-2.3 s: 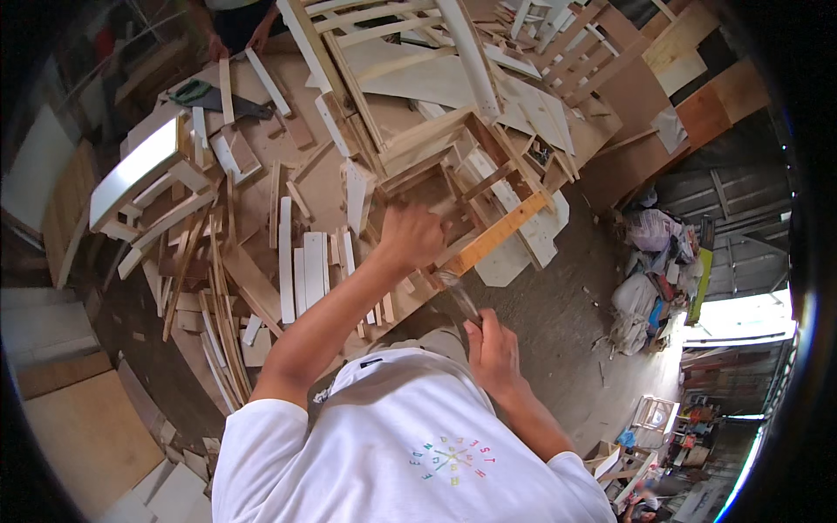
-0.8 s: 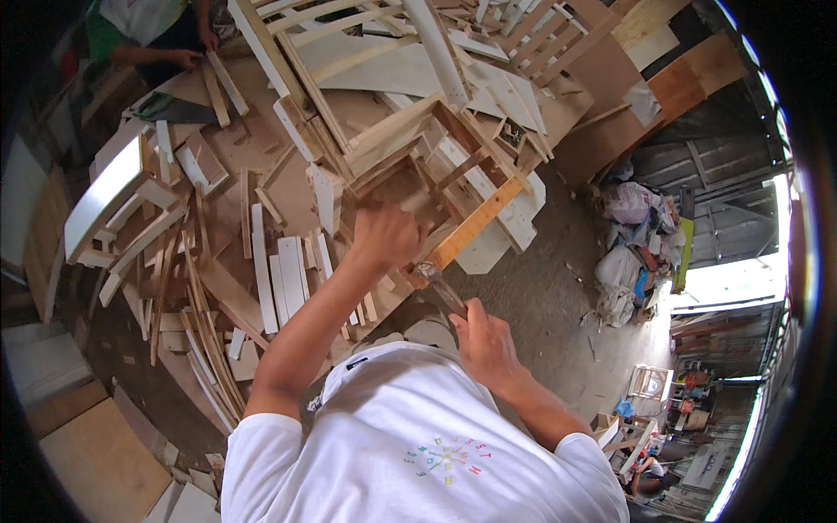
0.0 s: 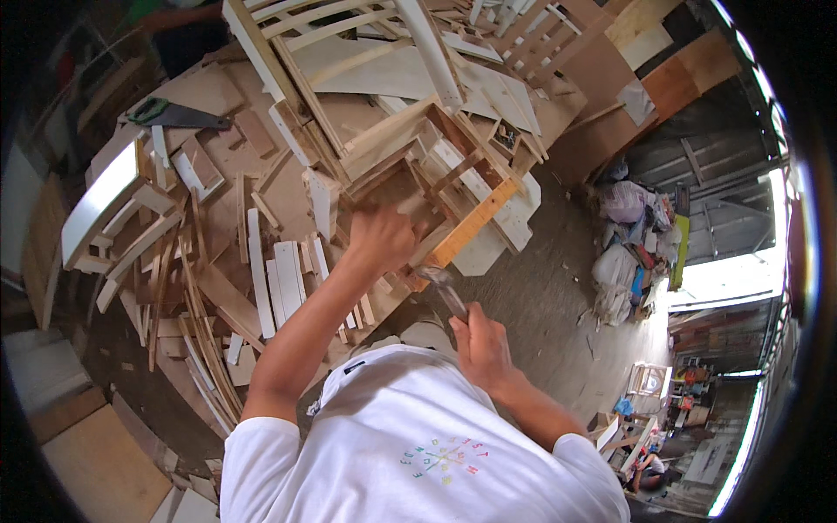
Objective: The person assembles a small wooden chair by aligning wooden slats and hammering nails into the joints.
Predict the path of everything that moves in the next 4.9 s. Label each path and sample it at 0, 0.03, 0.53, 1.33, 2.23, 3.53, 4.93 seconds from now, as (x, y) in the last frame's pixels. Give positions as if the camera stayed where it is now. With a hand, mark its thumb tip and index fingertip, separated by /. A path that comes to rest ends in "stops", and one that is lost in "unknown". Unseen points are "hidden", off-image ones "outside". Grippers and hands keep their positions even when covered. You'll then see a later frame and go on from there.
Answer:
small wooden chair: (390, 133) (389, 136) (391, 136) (391, 136) (381, 140) (370, 142) (372, 422)
hammer: (451, 298) (461, 300) (476, 302) (466, 301) (472, 251) (505, 162) (377, 210)
left hand: (423, 227)/(396, 238) (422, 228)/(396, 238) (423, 227)/(395, 240) (423, 226)/(398, 239) (378, 226)/(338, 216) (287, 209)/(251, 208) outside
right hand: (454, 321)/(464, 319) (455, 322)/(464, 319) (456, 324)/(468, 323) (460, 322)/(468, 322) (446, 264)/(460, 256) (489, 185)/(501, 185) (386, 240)/(360, 235)

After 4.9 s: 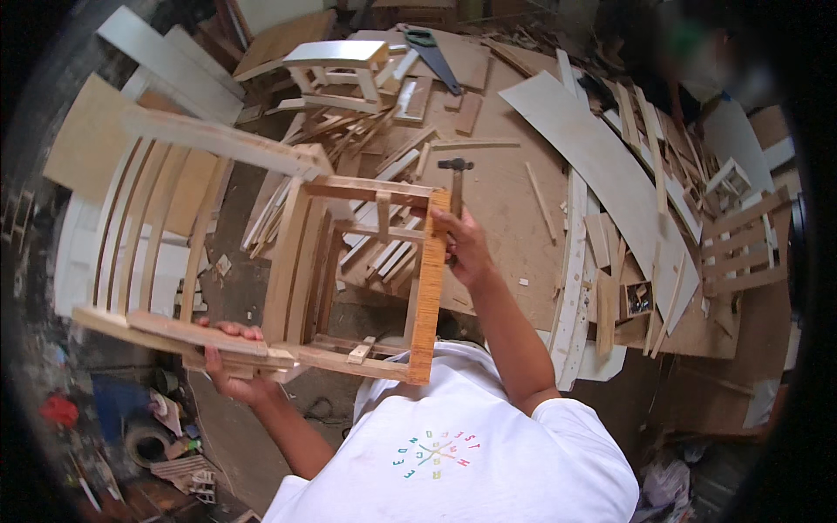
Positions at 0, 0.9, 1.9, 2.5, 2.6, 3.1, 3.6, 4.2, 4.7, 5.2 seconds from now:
small wooden chair: (288, 261) (309, 437) (379, 371) (402, 376) (404, 375) (406, 378) (397, 374) stops
hammer: (456, 194) (439, 364) (464, 269) (487, 263) (487, 264) (490, 262) (512, 279) (515, 317) (502, 318) (512, 311)
left hand: (209, 349)/(204, 318) (308, 494)/(299, 478) (412, 409)/(388, 404) (469, 404)/(442, 402) (480, 404)/(459, 399) (490, 348)/(473, 336) (482, 327)/(468, 320) unknown
right hand: (436, 209)/(435, 202) (425, 399)/(431, 380) (459, 302)/(466, 289) (477, 294)/(488, 283) (475, 292)/(485, 281) (473, 290)/(483, 283) (508, 293)/(510, 294) (511, 331)/(514, 332) (507, 334)/(509, 333) (510, 327)/(513, 326)

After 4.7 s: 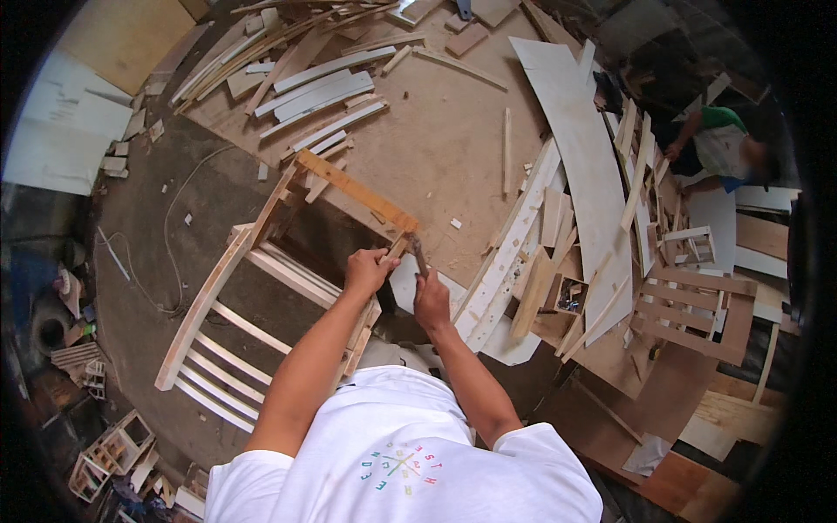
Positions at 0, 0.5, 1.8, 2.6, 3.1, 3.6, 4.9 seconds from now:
hammer: (420, 258) (433, 253) (431, 262) (427, 258) (437, 260) (449, 250) (428, 258)
right hand: (419, 277)/(421, 277) (426, 271)/(429, 271) (424, 275)/(429, 272) (450, 273)/(435, 253) (456, 276)/(440, 256) (449, 270)/(439, 280) (425, 276)/(433, 274)

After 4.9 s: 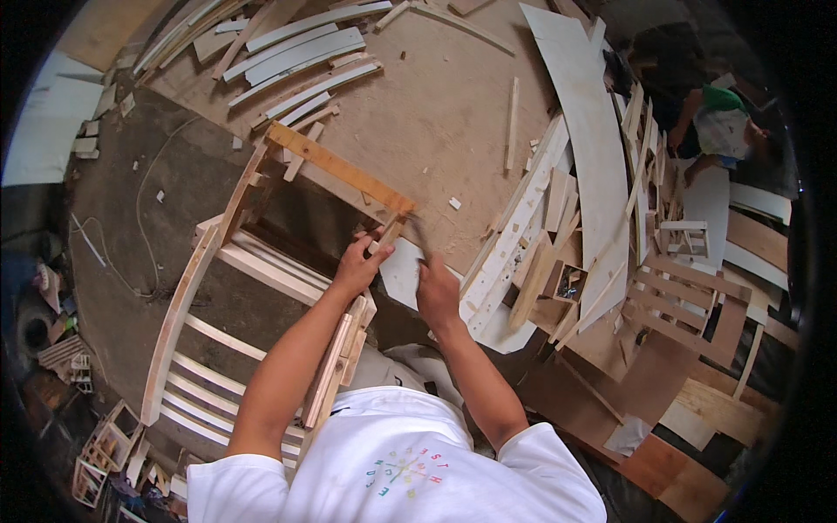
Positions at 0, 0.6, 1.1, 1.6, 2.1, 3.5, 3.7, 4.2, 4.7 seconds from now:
small wooden chair: (272, 275) (271, 278) (276, 273) (275, 274) (271, 270) (181, 355) (132, 407) (34, 211) outside
hammer: (422, 243) (442, 243) (430, 236) (416, 240) (432, 201) (327, 282) (272, 328) (391, 300) (460, 211)
left hand: (392, 249)/(384, 232) (392, 250)/(384, 233) (392, 251)/(381, 233) (392, 252)/(383, 236) (395, 244)/(377, 226) (210, 359)/(186, 356) (149, 408)/(131, 408) unknown
right hand: (420, 264)/(429, 262) (422, 263)/(430, 264) (423, 260)/(430, 262) (414, 261)/(421, 266) (417, 217)/(434, 207) (322, 314)/(320, 308) (277, 372)/(273, 359) (339, 357)/(330, 337) (436, 213)/(438, 205)

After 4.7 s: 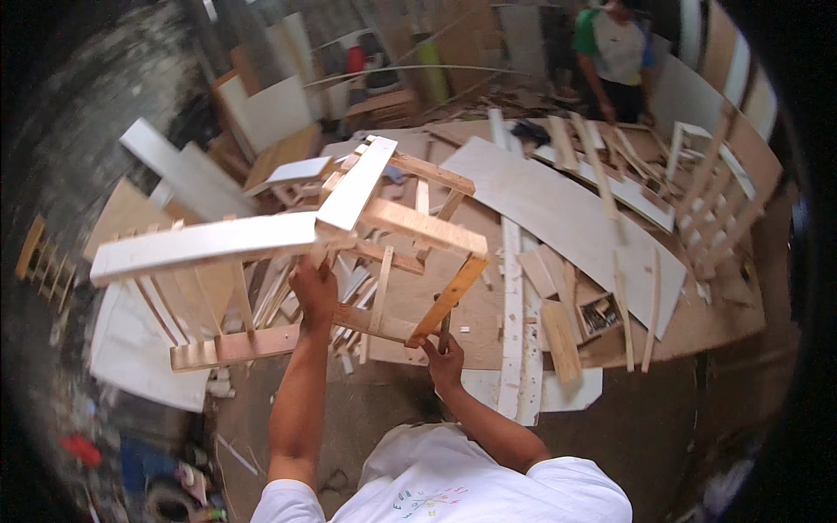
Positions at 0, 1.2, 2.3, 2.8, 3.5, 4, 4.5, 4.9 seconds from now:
small wooden chair: (320, 248) (385, 267) (392, 300) (394, 293) (357, 265) (364, 264) stops
hammer: (445, 329) (476, 329) (521, 350) (495, 319) (437, 331) (505, 334) (558, 351) (612, 355)
left hand: (322, 263)/(315, 252) (388, 252)/(396, 243) (375, 324)/(362, 305) (261, 347)/(281, 320) (234, 276)/(260, 250) (375, 365)/(385, 365) (511, 381)/(515, 382) (550, 386)/(549, 384)
right hand: (427, 338)/(431, 334) (461, 326)/(462, 332) (494, 354)/(500, 358) (460, 311)/(473, 321) (412, 321)/(423, 334) (491, 346)/(493, 353) (553, 367)/(561, 357) (605, 373)/(616, 357)

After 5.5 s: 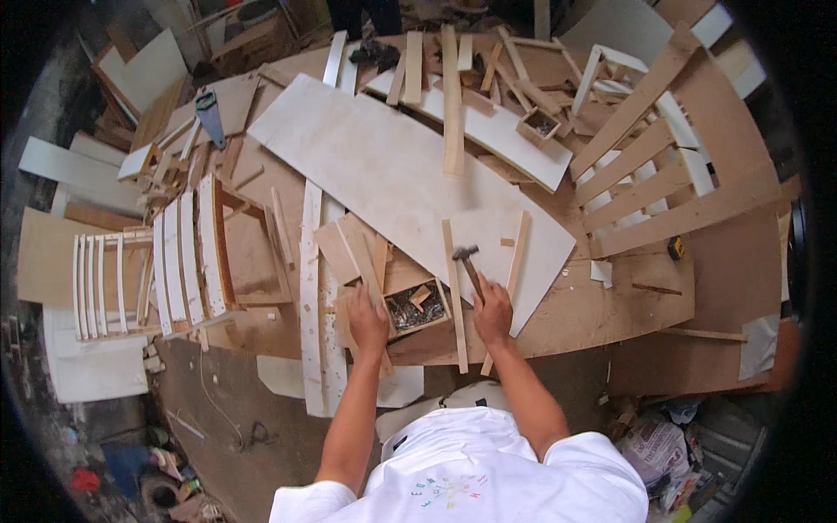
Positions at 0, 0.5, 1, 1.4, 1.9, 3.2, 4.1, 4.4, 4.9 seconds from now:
hammer: (472, 273) (475, 260) (475, 251) (482, 264) stops
orange-stained wooden slat: (378, 259) (371, 256) (322, 234) (310, 329) (269, 396) (242, 314) (203, 315) (187, 319) (185, 314)
left hand: (380, 303)/(365, 285) (373, 275)/(349, 264) (314, 238)/(302, 227) (303, 328)/(287, 311) (256, 390)/(262, 369) (216, 325)/(213, 321) (168, 299)/(170, 286) (157, 296)/(161, 287) (156, 283)/(161, 280)
right hand: (476, 296)/(481, 274) (484, 284)/(476, 271) (473, 274)/(472, 260) (390, 338)/(377, 318) (342, 396)/(338, 377) (295, 302)/(307, 293) (267, 320)/(271, 301) (240, 332)/(256, 310) (230, 333)/(249, 310)

